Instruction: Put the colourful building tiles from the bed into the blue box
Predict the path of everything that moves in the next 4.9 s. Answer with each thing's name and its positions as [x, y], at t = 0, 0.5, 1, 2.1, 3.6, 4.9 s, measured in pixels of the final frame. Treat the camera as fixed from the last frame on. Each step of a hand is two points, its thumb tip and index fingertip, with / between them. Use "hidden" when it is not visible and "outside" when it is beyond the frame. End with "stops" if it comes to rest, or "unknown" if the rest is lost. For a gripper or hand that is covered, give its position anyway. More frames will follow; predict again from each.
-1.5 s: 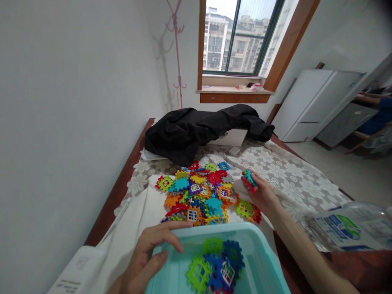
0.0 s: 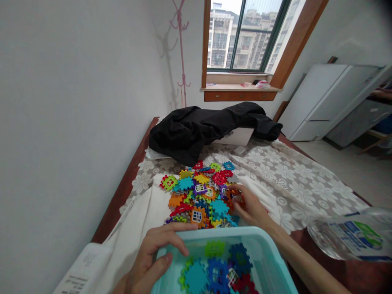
light blue plastic box: [222, 265] [222, 267] [222, 266] [222, 269] [222, 271] [224, 279]
right hand: [237, 203]/[228, 188] [237, 201]/[230, 189] [235, 200]/[228, 191] [241, 192]/[239, 186] [246, 194]/[242, 187] [242, 200]/[233, 196]

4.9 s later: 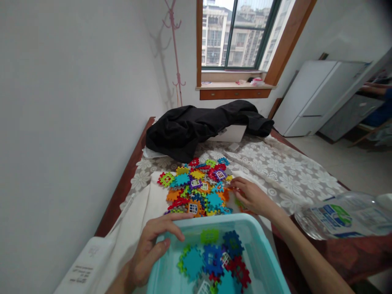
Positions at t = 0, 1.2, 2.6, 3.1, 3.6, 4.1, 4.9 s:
light blue plastic box: [216, 257] [214, 257] [216, 260] [217, 261] [214, 261] [218, 268] [220, 282]
orange window tiles: [232, 191] [231, 254] stops
bunch of green, orange and red tiles: [244, 206] [245, 203] [251, 200] [246, 203] [246, 218] outside outside
bunch of teal, grey and orange tiles: hidden hidden hidden hidden hidden [215, 199] [224, 191]
right hand: [235, 192]/[227, 189] [238, 203]/[236, 198] [248, 192]/[254, 197] [246, 205]/[245, 202] [254, 218]/[242, 205] [217, 209]/[212, 193] [227, 196]/[221, 186]

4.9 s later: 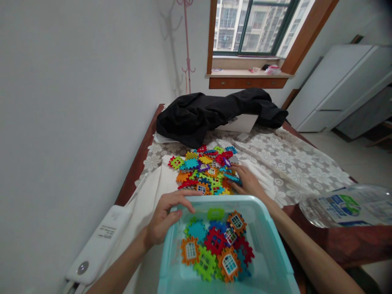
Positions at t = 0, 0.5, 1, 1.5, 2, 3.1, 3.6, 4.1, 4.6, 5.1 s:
light blue plastic box: [225, 247] [226, 250] [226, 249] [226, 247] [226, 246] [226, 243] [222, 247] [217, 246] [220, 237] [224, 232]
bunch of teal, grey and orange tiles: [230, 176] [232, 176] [235, 176] [247, 173] [244, 175] [233, 184] [243, 180] [232, 253] [232, 238] [232, 238]
teal and green tiles: hidden hidden hidden hidden hidden hidden [219, 197] [219, 197] [219, 197] [229, 170]
left hand: [183, 214]/[194, 213] [184, 214]/[194, 214] [183, 214]/[194, 213] [183, 214]/[194, 214] [183, 213]/[194, 214] [183, 213]/[194, 214] [184, 218]/[193, 216] [183, 218]/[193, 218] [185, 218]/[192, 222] [184, 215]/[190, 219]
right hand: [233, 182]/[228, 171] [238, 182]/[234, 176] [242, 179]/[237, 173] [244, 165]/[241, 169] [246, 164]/[236, 168] [227, 186]/[228, 183] [237, 174]/[241, 175] outside/[215, 255] [221, 200]/[215, 184] [232, 175]/[233, 171]

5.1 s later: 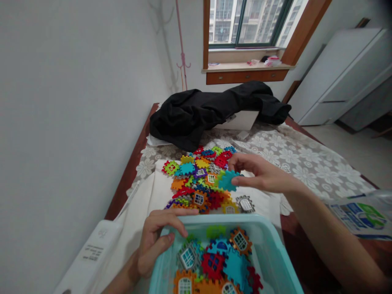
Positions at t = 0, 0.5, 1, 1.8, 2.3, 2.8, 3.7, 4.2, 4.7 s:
light blue plastic box: [223, 257] [220, 263] [222, 260] [223, 263] [226, 271] [227, 274] [229, 270] [230, 266] [230, 269]
teal and green tiles: [227, 180] [227, 270] [227, 270] [227, 270] hidden hidden hidden hidden hidden
yellow and grey window tiles: [237, 207] [234, 210] [237, 200] [244, 199] outside outside outside hidden hidden
bunch of yellow, red, orange and green tiles: hidden hidden hidden hidden [220, 197] [221, 181] [235, 178] [217, 273] [217, 273]
left hand: [177, 237]/[184, 240] [178, 247]/[186, 253] [180, 245]/[188, 254] [181, 242]/[191, 250] [179, 244]/[191, 248] [178, 245]/[192, 248] [178, 242]/[190, 244] stops
right hand: [230, 188]/[233, 181] [236, 223]/[234, 201] [233, 208]/[232, 196] [248, 209]/[239, 196] [236, 203]/[228, 188] [229, 189]/[224, 180] [244, 176]/[239, 170] [251, 187]/[238, 183] [235, 186]/[230, 173]

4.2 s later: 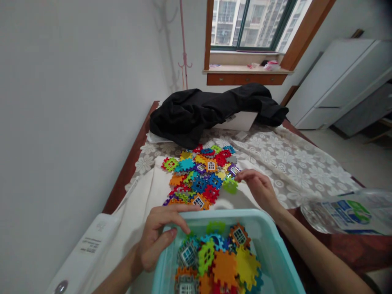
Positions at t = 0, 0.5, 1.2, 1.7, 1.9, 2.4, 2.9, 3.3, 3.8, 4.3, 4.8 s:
bunch of green, purple and blue tiles: [232, 179] [235, 177] [250, 172] [254, 196] [244, 230] [236, 241] stops
bunch of red, blue and orange tiles: hidden hidden hidden hidden hidden [212, 186] [219, 184] [222, 181] [227, 173] [226, 176] [228, 178]
right hand: [249, 183]/[236, 179] [233, 183]/[228, 171] [248, 174]/[245, 167] [260, 203]/[249, 192] [280, 246]/[249, 230] [230, 188]/[225, 177] [220, 196]/[220, 180] [224, 192]/[220, 180] [231, 180]/[229, 176] [230, 183]/[230, 183] [230, 179]/[228, 171]

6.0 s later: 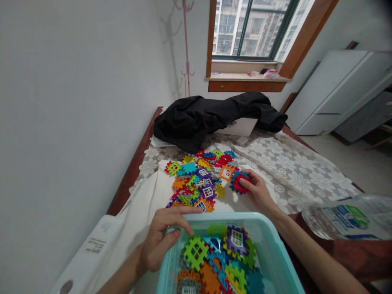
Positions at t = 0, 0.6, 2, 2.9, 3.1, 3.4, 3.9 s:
light blue plastic box: [228, 257] [225, 253] [217, 254] [218, 269] [216, 269] [216, 273] [219, 277]
bunch of red, blue and orange tiles: [236, 180] [251, 216] [214, 267] [214, 267] hidden hidden hidden
bunch of blue and orange tiles: hidden hidden [214, 203] [217, 200] [228, 259] [211, 285] [211, 285]
left hand: [181, 232]/[191, 237] [180, 232]/[190, 235] [181, 260]/[185, 242] [158, 277]/[155, 268] [158, 277]/[156, 269] [160, 278]/[158, 269] [159, 278]/[158, 267]
right hand: [239, 180]/[240, 176] [270, 221]/[254, 203] [217, 208]/[212, 203] [224, 201]/[216, 195] [238, 257]/[219, 246] [198, 229]/[185, 215] [197, 238]/[183, 214]

